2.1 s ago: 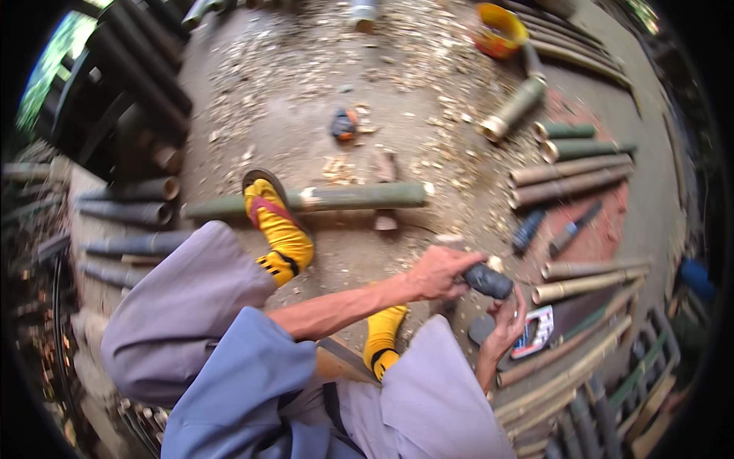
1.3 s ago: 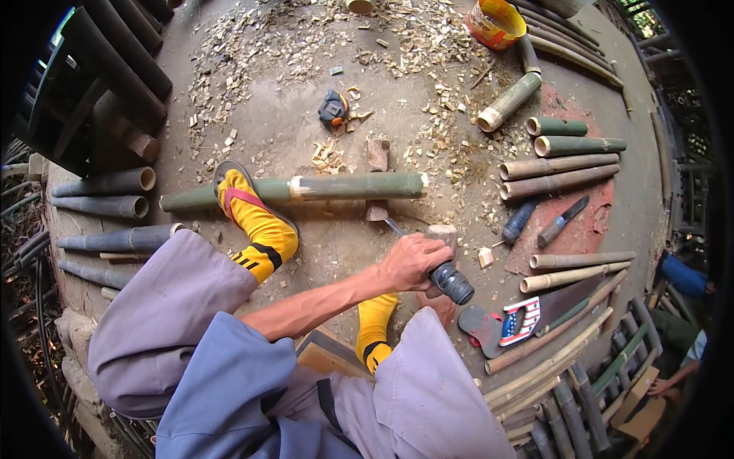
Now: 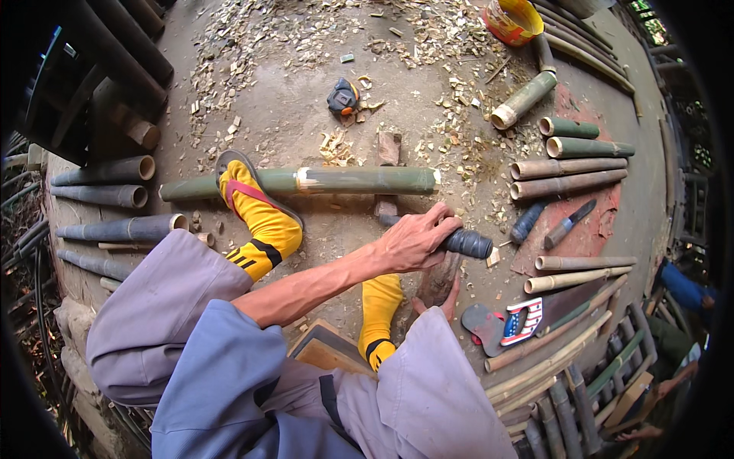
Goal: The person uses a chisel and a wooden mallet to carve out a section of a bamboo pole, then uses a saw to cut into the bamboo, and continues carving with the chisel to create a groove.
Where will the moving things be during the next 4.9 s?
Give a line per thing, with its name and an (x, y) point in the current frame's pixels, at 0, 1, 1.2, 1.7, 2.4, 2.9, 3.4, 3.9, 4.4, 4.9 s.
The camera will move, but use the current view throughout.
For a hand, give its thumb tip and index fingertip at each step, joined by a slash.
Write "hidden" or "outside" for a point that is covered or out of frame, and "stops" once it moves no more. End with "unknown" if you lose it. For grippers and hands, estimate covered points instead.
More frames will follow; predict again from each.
chisel with black wrapped handle: (438, 235) (419, 235) (419, 235) (438, 188) (452, 177) (426, 164) (416, 156) (441, 170) (443, 173) (439, 154)
wooden block mallet: (439, 275) (435, 280) (435, 281) (529, 261) (557, 271) (593, 298) (446, 265) (448, 272) (441, 280) (441, 280)
left hand: (439, 253)/(457, 225) (425, 254)/(438, 237) (424, 253)/(436, 236) (454, 198)/(448, 181) (469, 184)/(461, 168) (445, 170)/(439, 154) (440, 163)/(434, 148) (462, 179)/(452, 160) (463, 178)/(452, 162) (458, 162)/(447, 149)
right hand: (412, 298)/(454, 275) (413, 303)/(458, 272) (412, 304)/(455, 274) (496, 289)/(560, 269) (523, 262)/(594, 240) (561, 298)/(615, 296) (421, 295)/(463, 267) (442, 288)/(477, 266) (446, 185)/(450, 171) (422, 167)/(430, 151)

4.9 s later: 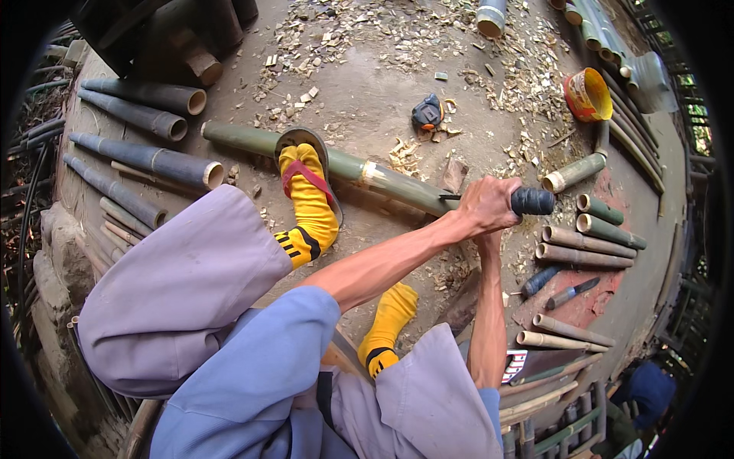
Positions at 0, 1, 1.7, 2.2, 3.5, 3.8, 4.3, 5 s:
chisel with black wrapped handle: (500, 200) (479, 190) (469, 211) (461, 267) (495, 216) (496, 212) (495, 201) (504, 206)
wooden block mallet: (463, 303) (463, 303) (463, 303) (476, 297) (468, 303) (535, 312) (645, 292) (616, 302)
left hand: (514, 213)/(508, 198) (498, 210)/(491, 192) (491, 232)/(488, 217) (461, 281)/(473, 265) (511, 227)/(508, 211) (511, 224)/(508, 207) (507, 212)/(507, 195) (518, 217)/(516, 203)
right hand: (472, 202)/(483, 190) (482, 200)/(470, 210) (496, 214)/(487, 209) (445, 315)/(481, 311) (442, 321)/(484, 311) (508, 332)/(562, 320) (623, 315)/(676, 301) (574, 286)/(629, 294)

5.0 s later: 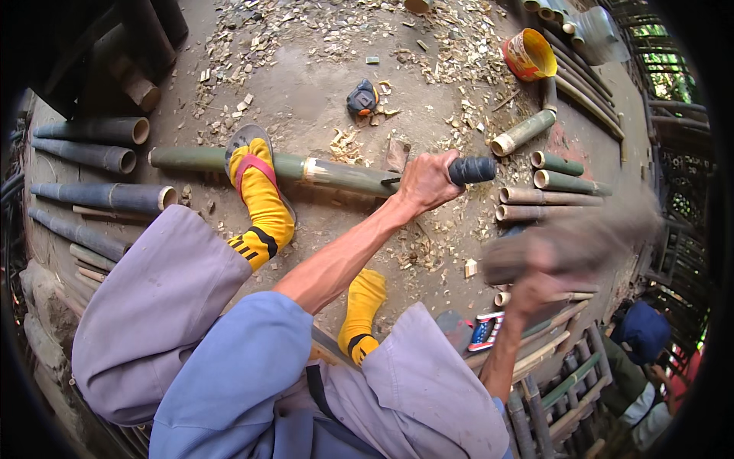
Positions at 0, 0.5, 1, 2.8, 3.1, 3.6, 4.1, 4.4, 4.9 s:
chisel with black wrapped handle: (442, 173) (374, 140) (379, 137) (439, 169) (437, 166) (439, 171) (434, 172) (404, 135) (418, 188)
wooden block mallet: (570, 243) (439, 269) (430, 274) (492, 268) (518, 198) (533, 209) (553, 207) (495, 239) (453, 262)
left hand: (458, 180)/(453, 168) (398, 152)/(388, 142) (406, 150)/(378, 120) (446, 169)/(445, 156) (443, 169)/(444, 154) (445, 173)/(446, 159) (437, 176)/(442, 165) (421, 145)/(416, 137) (423, 197)/(432, 188)
right hand: (526, 236)/(588, 232) (414, 295)/(454, 271) (407, 298)/(446, 279) (473, 279)/(521, 259) (504, 228)/(543, 172) (515, 235)/(557, 182) (538, 230)/(581, 189) (474, 254)/(521, 229) (460, 257)/(511, 240)

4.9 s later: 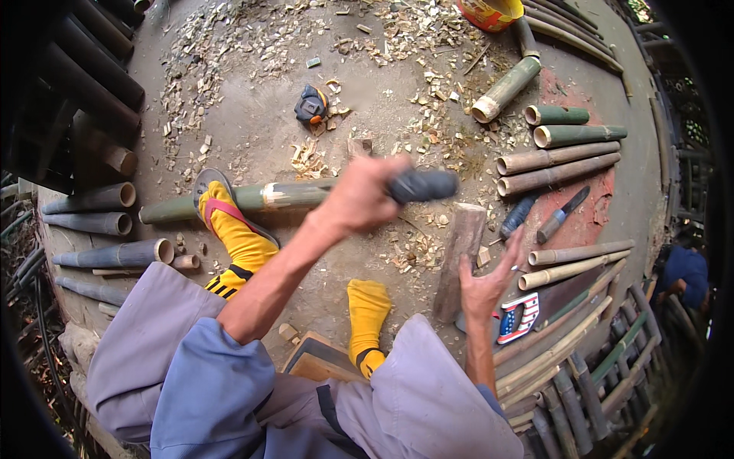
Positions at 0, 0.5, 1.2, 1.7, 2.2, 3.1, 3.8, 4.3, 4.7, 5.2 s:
chisel with black wrapped handle: (392, 188) (398, 259) (385, 259) (390, 254) (388, 254) (387, 243) (381, 243) (378, 240) (362, 237) (362, 238)
long green bamboo pole: (272, 196) (275, 197) (273, 196) (280, 201) (291, 205) stops
left hand: (401, 197)/(408, 185) (389, 191)/(393, 172) (390, 191)/(390, 178) (395, 190)/(392, 181) (398, 195)/(393, 188) (406, 192)/(410, 182) (388, 199)/(393, 194) stops
right hand: (465, 256)/(521, 228) (405, 294)/(419, 283) (388, 292)/(403, 285) (392, 289)/(405, 282) (388, 287)/(404, 280) (382, 274)/(398, 262) (372, 286)/(378, 272) (370, 284)/(381, 266) (353, 289)/(357, 277) (355, 278)/(371, 255)

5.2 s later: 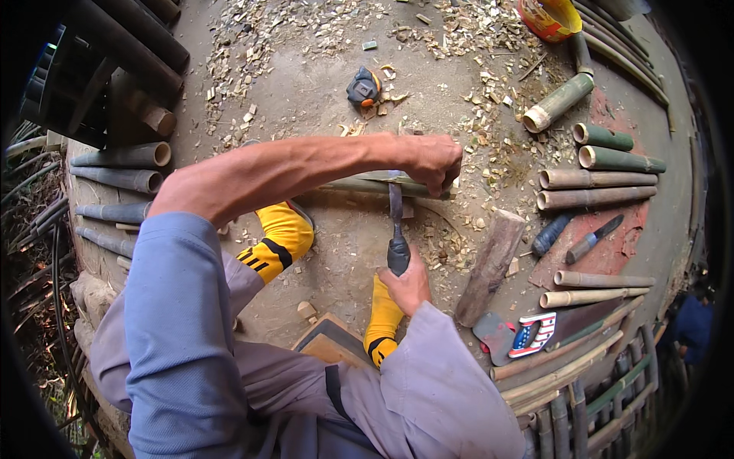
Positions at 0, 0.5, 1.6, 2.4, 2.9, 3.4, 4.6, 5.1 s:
chisel with black wrapped handle: (397, 229) (386, 232) (462, 256) (448, 253) (443, 247) (447, 245) (471, 185) (471, 179)
wooden block mallet: (490, 267) (490, 267) (490, 267) (490, 267) (490, 267) (490, 267) (638, 318) (695, 310)
long green bamboo pole: (327, 184) (336, 187) (364, 168) (383, 178) stops
left hand: (433, 194)/(439, 191) (434, 194)/(440, 191) (359, 184)/(365, 156) (379, 199)/(386, 166) (441, 264)/(463, 245) (443, 268)/(463, 248) (488, 195)/(485, 181) (487, 187)/(483, 175)
right hand: (384, 268)/(403, 247) (368, 277)/(383, 259) (443, 294)/(464, 278) (444, 292)/(469, 273) (445, 284)/(466, 265) (450, 284)/(470, 265) (588, 347)/(648, 327) unknown

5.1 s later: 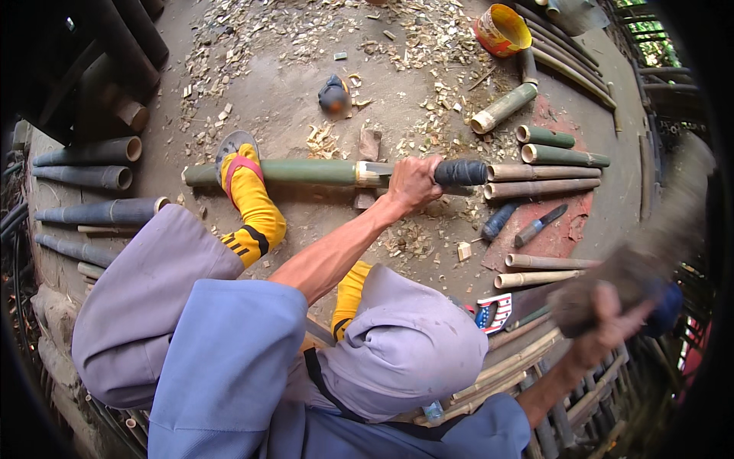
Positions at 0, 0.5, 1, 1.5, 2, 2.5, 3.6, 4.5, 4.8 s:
chisel with black wrapped handle: (427, 172) (426, 173) (420, 229) (404, 229) (401, 228) (411, 198) (410, 168) (281, 125) (344, 138)
wooden block mallet: (640, 247) (494, 238) (432, 258) (435, 255) (434, 253) (435, 259) (513, 206) (444, 268) (423, 271)
left hand: (441, 178)/(437, 168) (438, 179)/(437, 169) (436, 235)/(427, 228) (410, 238)/(406, 226) (406, 237)/(404, 223) (419, 204)/(416, 193) (418, 167)/(414, 158) (288, 123)/(293, 113) (379, 133)/(365, 123)
right hand: (607, 290)/(649, 259) (456, 279)/(512, 254) (408, 286)/(450, 265) (409, 281)/(448, 270) (411, 279)/(449, 268) (413, 285)/(453, 262) (473, 253)/(548, 210) (425, 296)/(470, 276) (397, 292)/(439, 277)

